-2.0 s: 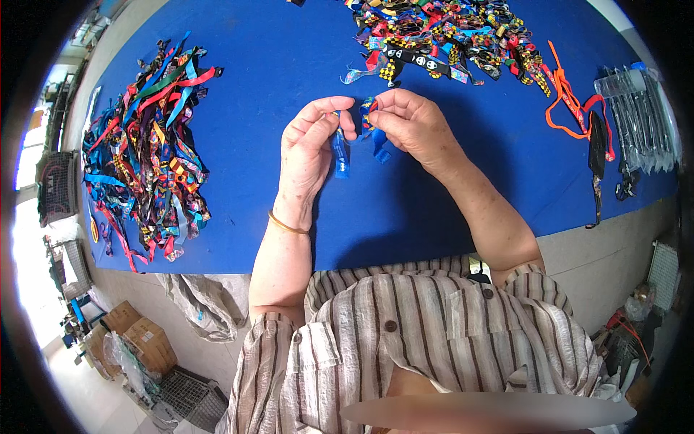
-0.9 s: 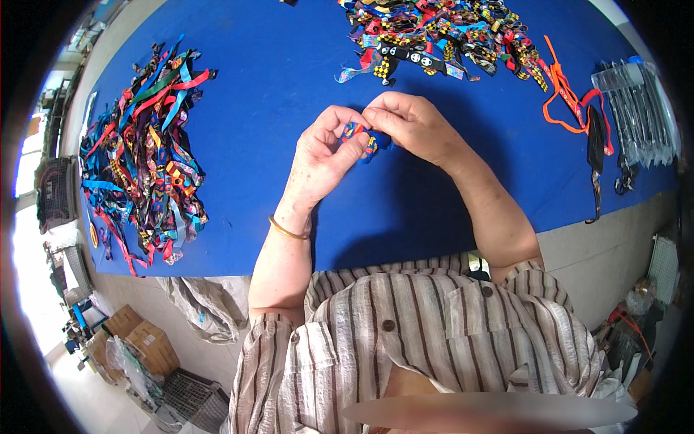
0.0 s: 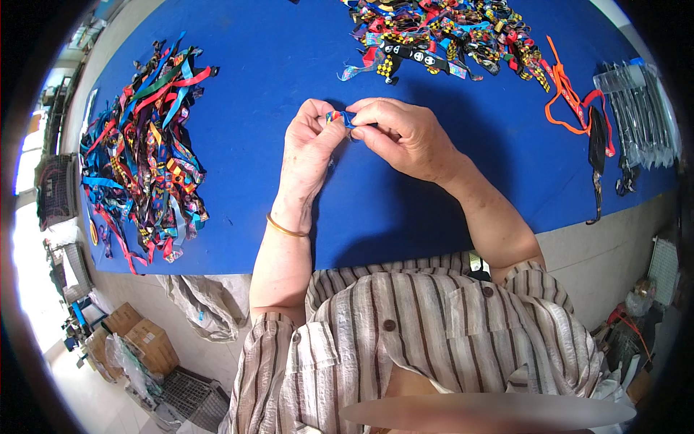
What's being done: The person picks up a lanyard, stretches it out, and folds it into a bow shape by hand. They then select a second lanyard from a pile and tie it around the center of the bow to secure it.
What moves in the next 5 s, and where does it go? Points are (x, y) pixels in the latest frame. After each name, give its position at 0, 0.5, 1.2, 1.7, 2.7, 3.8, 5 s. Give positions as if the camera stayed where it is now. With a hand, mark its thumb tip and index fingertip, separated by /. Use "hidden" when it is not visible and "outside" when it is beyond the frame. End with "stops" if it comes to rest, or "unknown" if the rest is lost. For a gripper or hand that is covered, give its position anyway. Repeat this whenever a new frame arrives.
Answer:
dark blue patterned lanyard: (342, 119) (347, 122) (353, 128) (350, 120) (366, 129) (371, 113) (353, 114)
left hand: (342, 117)/(335, 115) (350, 127)/(334, 123) (359, 138)/(338, 137) (357, 128)/(340, 133) (356, 136)/(356, 140) (351, 124)/(350, 101) (352, 122)/(339, 97)
right hand: (362, 133)/(362, 125) (366, 134)/(364, 121) (370, 131)/(365, 114) (366, 125)/(366, 108) (367, 112)/(364, 126) (387, 93)/(388, 95) (370, 116)/(364, 111)

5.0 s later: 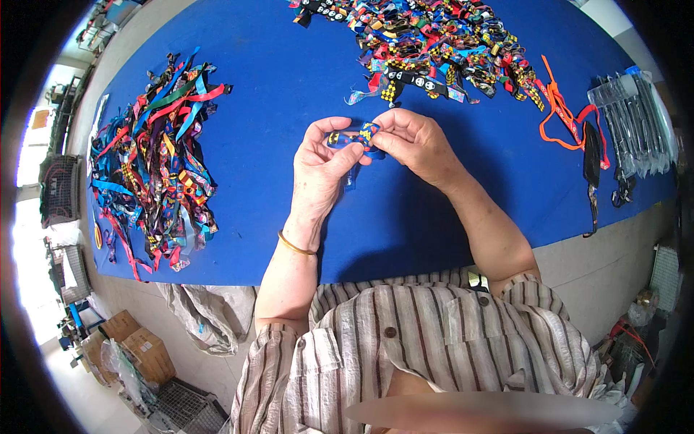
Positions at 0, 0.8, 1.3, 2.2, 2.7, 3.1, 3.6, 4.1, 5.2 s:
dark blue patterned lanyard: (359, 137) (366, 138) (361, 133) (365, 146) (380, 166) (385, 174) (374, 156) (370, 146) (369, 147)
left hand: (359, 143)/(347, 120) (358, 141)/(353, 127) (348, 133)/(350, 132) (351, 138)/(350, 137) (376, 158)/(374, 149) (384, 166)/(383, 155) (368, 151)/(370, 143) (361, 145)/(365, 137) (356, 145)/(374, 142)
right hand: (375, 139)/(369, 134) (376, 136)/(373, 131) (369, 145)/(371, 145) (370, 136)/(372, 137) (369, 144)/(366, 139) (372, 149)/(372, 148) (374, 134)/(375, 135) (377, 139)/(372, 144) (375, 135)/(370, 135)

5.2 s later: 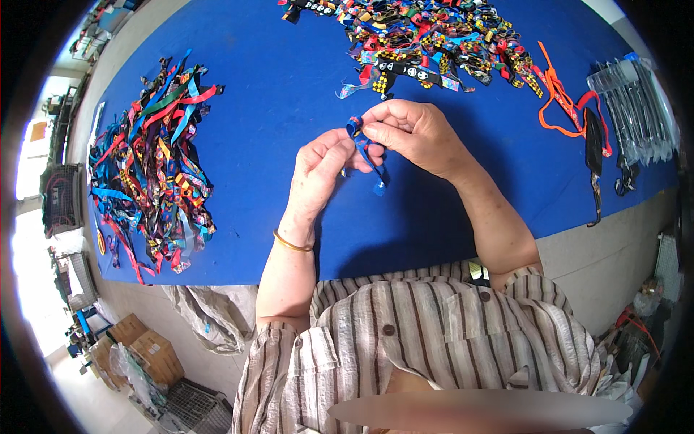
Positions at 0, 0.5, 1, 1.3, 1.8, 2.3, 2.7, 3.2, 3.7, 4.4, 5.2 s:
dark blue patterned lanyard: (361, 141) (365, 140) (372, 152) (371, 155) (375, 157) (358, 138) (357, 134) (361, 137) (362, 139) (354, 156) (357, 152)
left hand: (347, 139)/(367, 135) (359, 142)/(369, 132) (367, 152)/(372, 145) (374, 159)/(377, 144) (370, 155)/(375, 148) (355, 139)/(355, 141) (352, 138)/(351, 142) (354, 139)/(357, 135) (347, 133)/(359, 135) (340, 161)/(335, 154) (350, 187)/(355, 152)
right hand: (366, 128)/(362, 129) (374, 124)/(377, 128) (368, 136)/(372, 135) (370, 136)/(374, 138) (369, 134)/(371, 140) (369, 130)/(371, 125) (366, 136)/(369, 135) (365, 133)/(367, 136) (370, 132)/(368, 136) (367, 142)/(380, 141) (377, 174)/(393, 168)

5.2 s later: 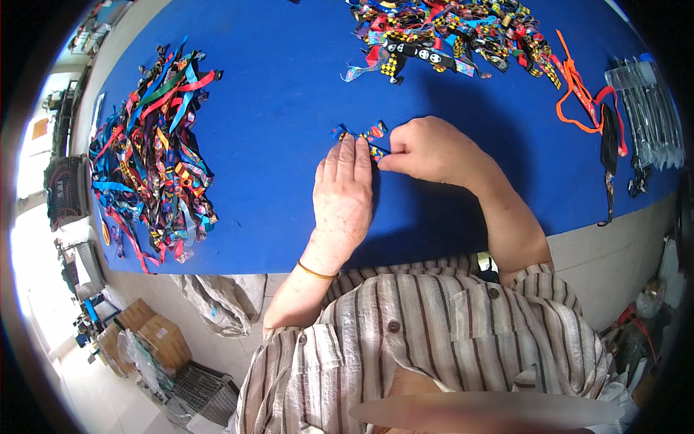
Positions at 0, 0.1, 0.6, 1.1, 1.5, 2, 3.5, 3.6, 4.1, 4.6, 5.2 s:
dark blue patterned lanyard: (365, 138) (366, 138) (378, 152) (365, 136) (362, 137) (357, 135) (355, 141) (356, 141) (350, 144) (361, 143) (363, 149)
left hand: (358, 174)/(363, 138) (361, 175)/(364, 138) (369, 175)/(370, 140) (368, 173)/(367, 139) (366, 174)/(361, 139) (350, 175)/(358, 144) (360, 181)/(360, 151) (361, 181)/(359, 152) (352, 183)/(355, 158) (302, 160)/(305, 151) (310, 156)/(315, 149)
right hand: (387, 161)/(403, 156) (389, 144)/(402, 142) (348, 129)/(351, 122) (367, 115)/(374, 109) (394, 184)/(393, 177) (384, 167)/(366, 142) (381, 164)/(372, 139) (381, 163)/(372, 139) (378, 166)/(369, 141) (396, 128)/(396, 115) (381, 139)/(392, 134)

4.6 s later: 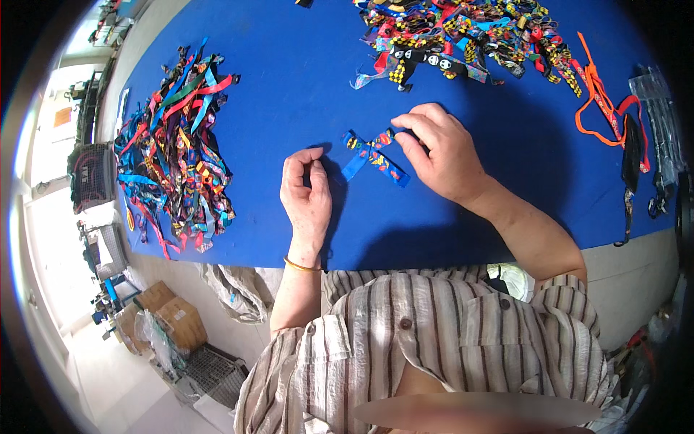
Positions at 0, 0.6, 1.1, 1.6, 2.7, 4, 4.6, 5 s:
dark blue patterned lanyard: (369, 151) (370, 157) (382, 132) (431, 64) (430, 98) (413, 77) (416, 61) (423, 63)
left hand: (315, 165)/(317, 155) (322, 161)/(327, 154) (322, 159)/(324, 153) (323, 159)/(327, 153) (327, 158)/(331, 151) stops
right hand: (404, 136)/(404, 123) (389, 147)/(401, 142) (406, 124)/(414, 117) (454, 62)/(464, 57) (446, 75)/(451, 73) (432, 76)/(426, 57) (433, 60)/(429, 42) (428, 86)/(427, 79)

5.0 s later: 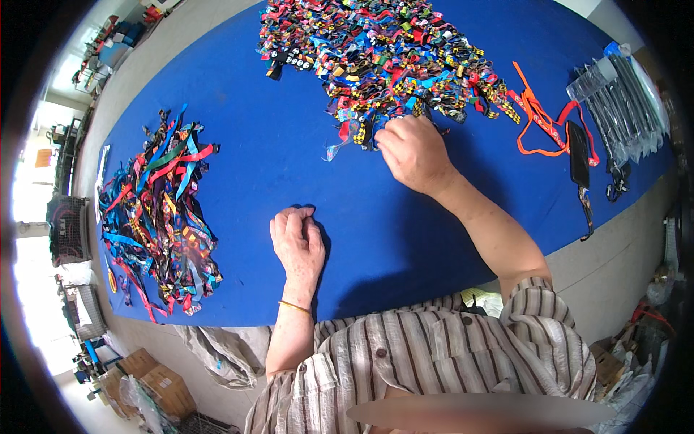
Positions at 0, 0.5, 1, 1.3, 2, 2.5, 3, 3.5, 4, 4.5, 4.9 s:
light blue lanyard: (189, 174) (189, 174) (189, 174) (189, 174) (189, 174) (189, 174) (189, 174) (189, 174) (194, 165) (309, 213) (338, 246)
left hand: (307, 221)/(310, 212) (306, 221)/(309, 212) (304, 222)/(307, 213) (307, 221)/(310, 212) (312, 220)/(313, 211) (310, 219)/(312, 211) (300, 218)/(302, 210) (191, 190)/(184, 179) (194, 186)/(198, 189) (332, 225)/(334, 226) (335, 251)/(335, 251)
right hand: (384, 145)/(384, 139) (375, 156)/(377, 143) (373, 154)/(384, 146) (380, 151)/(390, 145) (365, 190)/(373, 185) (366, 186)/(373, 183) (366, 186)/(372, 181) (363, 186)/(373, 181) (363, 187)/(374, 183) (353, 222)/(331, 196) (359, 238)/(363, 234)

